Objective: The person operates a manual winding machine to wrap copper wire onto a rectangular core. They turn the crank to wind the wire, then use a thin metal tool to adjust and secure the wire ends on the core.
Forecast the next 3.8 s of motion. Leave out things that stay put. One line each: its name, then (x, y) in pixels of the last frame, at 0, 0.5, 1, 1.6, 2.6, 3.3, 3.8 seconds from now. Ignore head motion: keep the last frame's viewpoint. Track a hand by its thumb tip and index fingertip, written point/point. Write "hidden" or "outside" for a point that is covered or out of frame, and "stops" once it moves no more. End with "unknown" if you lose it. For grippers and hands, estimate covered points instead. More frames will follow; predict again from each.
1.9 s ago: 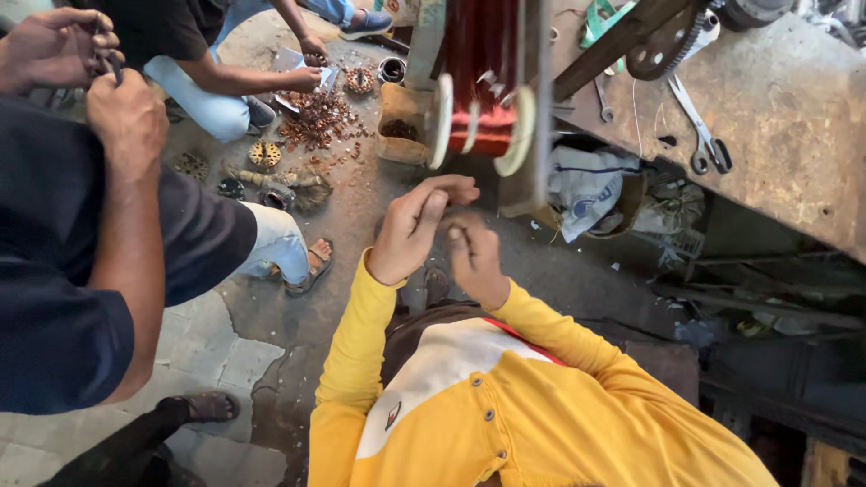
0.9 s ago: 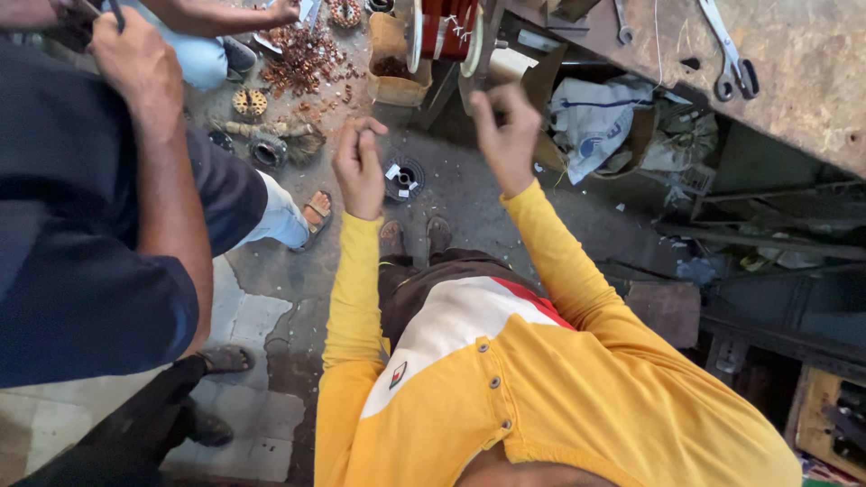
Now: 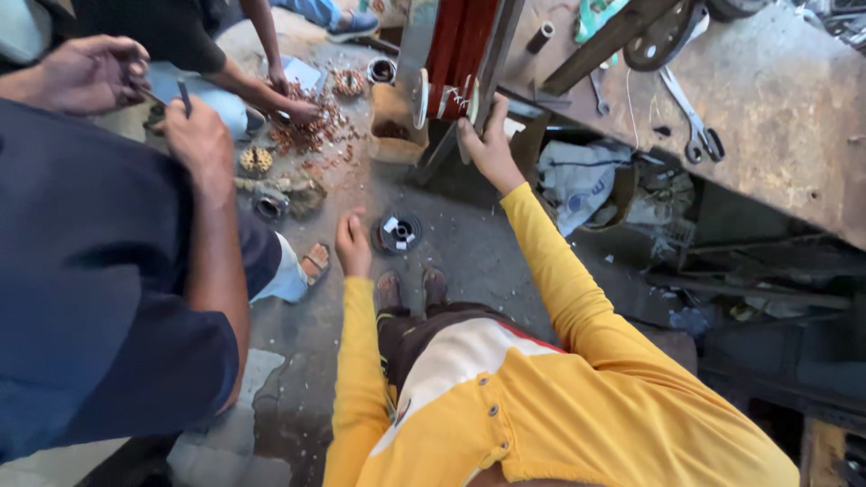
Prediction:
winding frame with copper coil: (457, 61) outside (504, 43) (494, 99) (462, 89) (418, 93) (396, 80)
left hand: (354, 219)/(360, 213) (390, 270)/(396, 267) (404, 85)/(418, 66) (430, 133)/(431, 113) (422, 196)/(430, 193) (411, 194)/(421, 198) (414, 198)/(424, 202)
right hand: (461, 122)/(484, 94) (466, 14)/outside (527, 15)/(521, 22) (481, 166)/(467, 149) (471, 141)/(483, 101) (473, 145)/(483, 109) (486, 150)/(486, 118)

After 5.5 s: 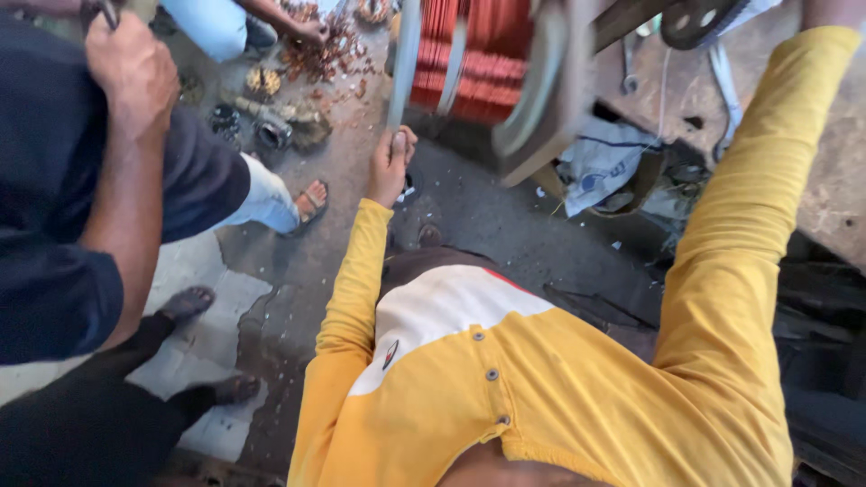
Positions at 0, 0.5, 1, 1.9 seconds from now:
left hand: (404, 134)/(415, 141) (410, 124)/(418, 132) (411, 122)/(418, 128) (413, 108)/(421, 115)

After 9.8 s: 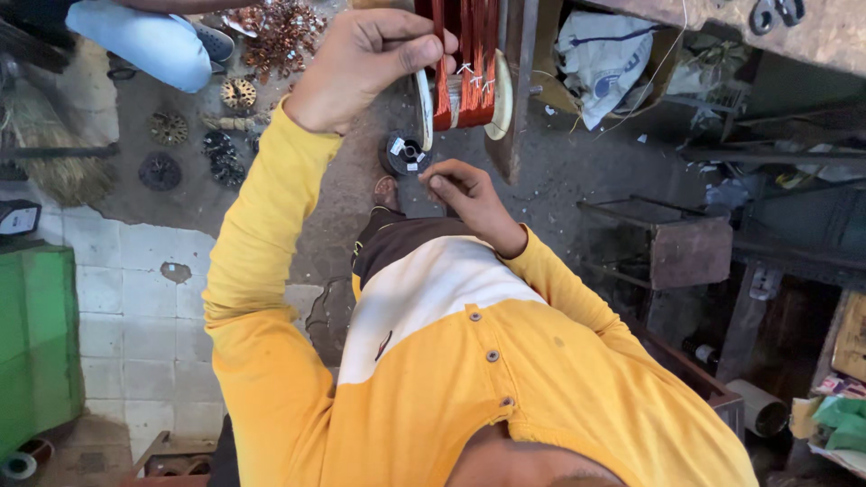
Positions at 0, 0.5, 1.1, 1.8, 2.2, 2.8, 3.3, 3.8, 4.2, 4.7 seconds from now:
winding frame with copper coil: (464, 61) (474, 56) (357, 47) (383, 84) (395, 85) (397, 89) (393, 85) (396, 83) (392, 86) (464, 59)
white tying string: (670, 57) hidden hidden (583, 76) (420, 121) (376, 95) (277, 100) (319, 64) (254, 101) (160, 75)
left hand: (431, 50)/(446, 38) (446, 49)/(449, 19) (341, 75)/(321, 69) (334, 110)/(315, 103) (343, 102)/(326, 94) (345, 101)/(329, 95) (347, 105)/(316, 93) (342, 108)/(319, 99) (351, 137)/(285, 97) (381, 197)/(380, 182)
right hand: (434, 183)/(425, 181) (431, 189)/(421, 189) (587, 97)/(595, 88) (605, 106)/(608, 89) (514, 168)/(509, 154) (500, 124)/(498, 131) (425, 113)/(427, 94) (467, 76)/(472, 64) (435, 70)/(444, 66) (371, 68)/(370, 63)

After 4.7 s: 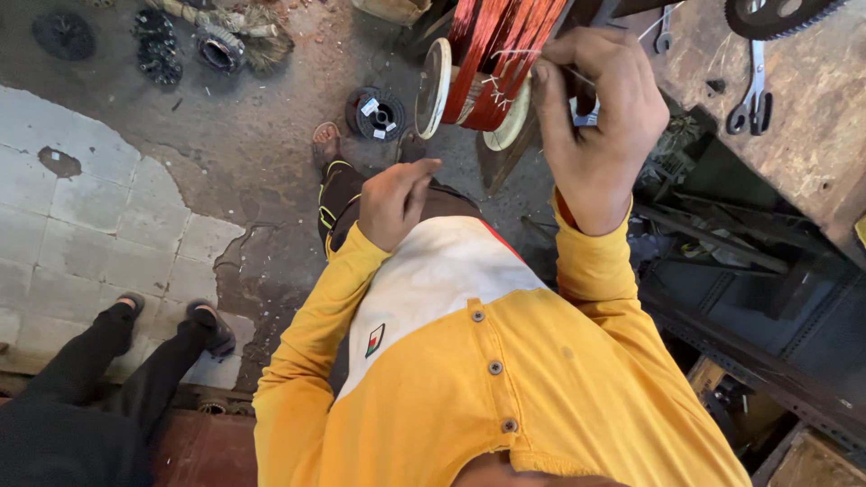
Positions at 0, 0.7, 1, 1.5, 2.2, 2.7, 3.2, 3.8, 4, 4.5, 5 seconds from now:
white tying string: (534, 51) (572, 70) (585, 74) (621, 76) (613, 84) (612, 73) (551, 60) (519, 60) (513, 60) (510, 70) (492, 47)
left hand: (423, 178)/(431, 163) (457, 189)/(462, 171) (481, 179)/(481, 166) (458, 66)/(471, 13) (572, 67)/(587, 50) (547, 48)/(555, 29) (461, 61)/(482, 23) (456, 78)/(468, 73) (502, 87)/(510, 63) (496, 78)/(487, 65) (435, 50)/(445, 22)
right hand: (543, 61)/(556, 60) (569, 81)/(586, 67) (581, 90)/(599, 75) (620, 95)/(639, 81) (611, 93)/(641, 92) (611, 93)/(638, 75) (563, 77)/(584, 61) (527, 82)/(544, 59) (520, 85)/(540, 61) (523, 76)/(537, 60) (521, 94)/(518, 46)

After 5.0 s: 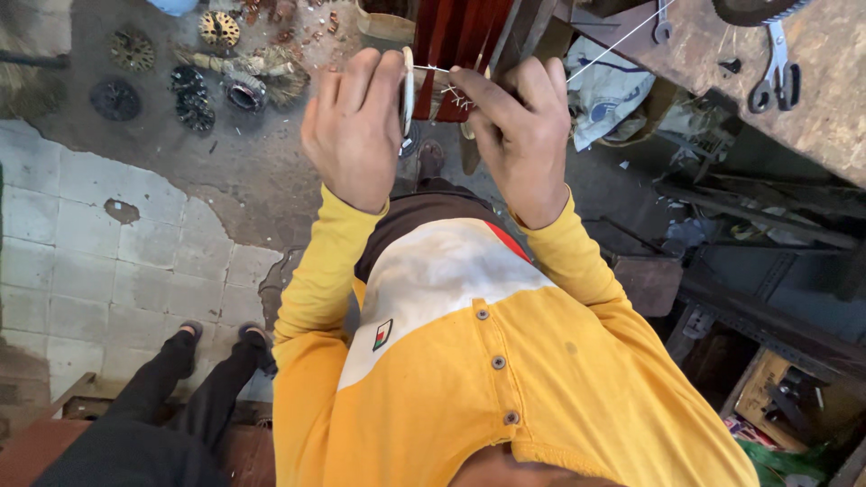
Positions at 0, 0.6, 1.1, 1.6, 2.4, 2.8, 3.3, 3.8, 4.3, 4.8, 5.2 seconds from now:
winding frame with copper coil: (453, 51) (453, 51) (453, 51) (453, 51) (453, 51) (453, 51) (466, 25) outside outside outside (392, 33)
white tying string: (441, 70) (440, 79) (443, 80) (445, 78) (454, 92) (460, 84) (577, 80) (528, 82) (542, 97) (481, 133) (441, 130)
black-handled metal scissors: (778, 62) (778, 62) (778, 62) (778, 62) (778, 62) (778, 62) (778, 62) (777, 35) (773, 33) (688, 153) (620, 195)
left hand: (391, 82)/(393, 56) (412, 82)/(410, 68) (418, 100)/(420, 68) (420, 97)/(422, 91) (440, 100)/(419, 97) (429, 100)/(412, 86) (435, 124)/(442, 108) (389, 116)/(391, 98) (373, 138)/(375, 120) (379, 146)/(372, 132) (342, 122)/(332, 119)
right hand: (479, 109)/(461, 67) (467, 95)/(457, 73) (473, 89)/(462, 72) (477, 90)/(462, 70) (481, 108)/(470, 90) (486, 91)/(487, 79) (508, 141)/(517, 131) (788, 73)/(844, 44) (747, 83)/(774, 59) (647, 183)/(681, 180) (562, 235)/(559, 217)

